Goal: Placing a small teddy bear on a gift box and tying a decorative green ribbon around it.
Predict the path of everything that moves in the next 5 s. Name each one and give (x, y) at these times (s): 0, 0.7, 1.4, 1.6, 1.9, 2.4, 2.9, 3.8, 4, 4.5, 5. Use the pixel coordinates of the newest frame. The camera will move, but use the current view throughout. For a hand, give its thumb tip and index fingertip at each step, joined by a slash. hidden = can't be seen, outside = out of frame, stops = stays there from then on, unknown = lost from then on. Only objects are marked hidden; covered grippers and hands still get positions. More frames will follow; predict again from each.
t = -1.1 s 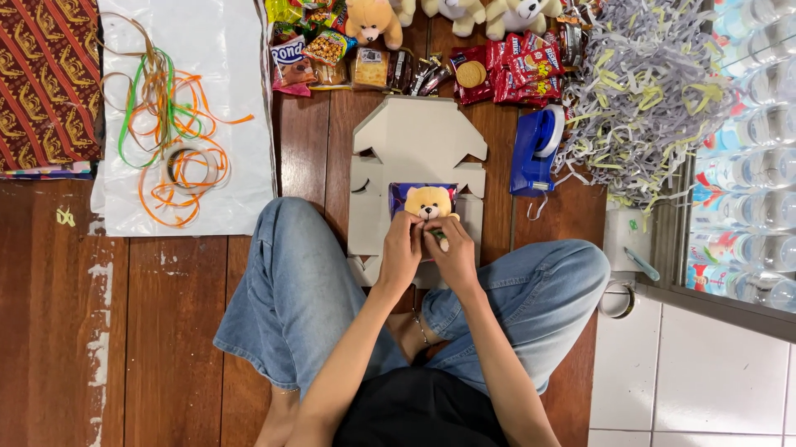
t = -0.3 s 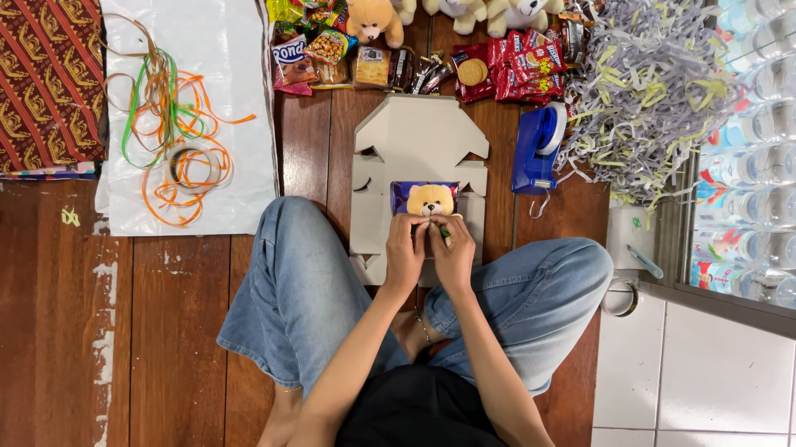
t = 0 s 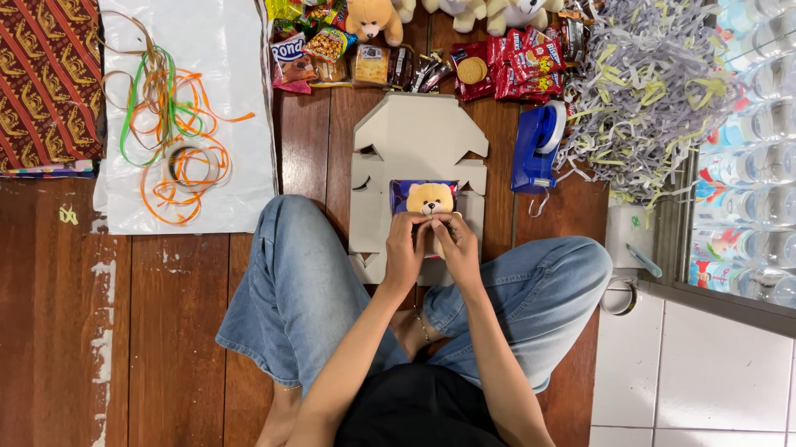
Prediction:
left hand: (428, 222)/(427, 224) (401, 227)/(401, 232) (414, 239)/(419, 236) (423, 272)/(428, 272) (389, 239)/(396, 233) (398, 219)/(394, 205) (398, 211)/(394, 197) (399, 216)/(396, 199) (397, 213)/(394, 199) (392, 213)/(391, 210) (395, 218)/(397, 210)
right hand: (434, 221)/(428, 221) (451, 223)/(449, 226) (450, 248)/(444, 236) (436, 274)/(428, 260) (473, 247)/(465, 247) (461, 223)/(461, 206) (465, 225)/(461, 203) (459, 226)/(461, 204) (457, 226)/(460, 203) (461, 222)/(459, 209) (459, 224)/(448, 216)

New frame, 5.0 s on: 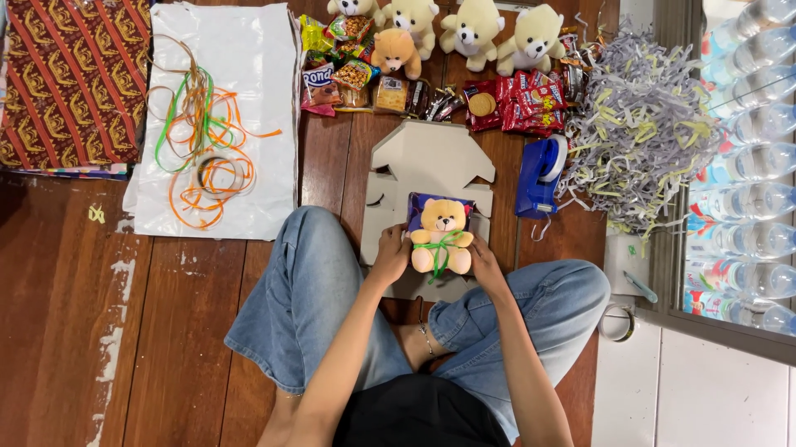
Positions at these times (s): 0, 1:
purple gift box with tan teddy bear: (439, 233) (420, 211)
green ribbon: (440, 246) (433, 223)
left hand: (407, 232)/(408, 226) (388, 227)/(376, 213)

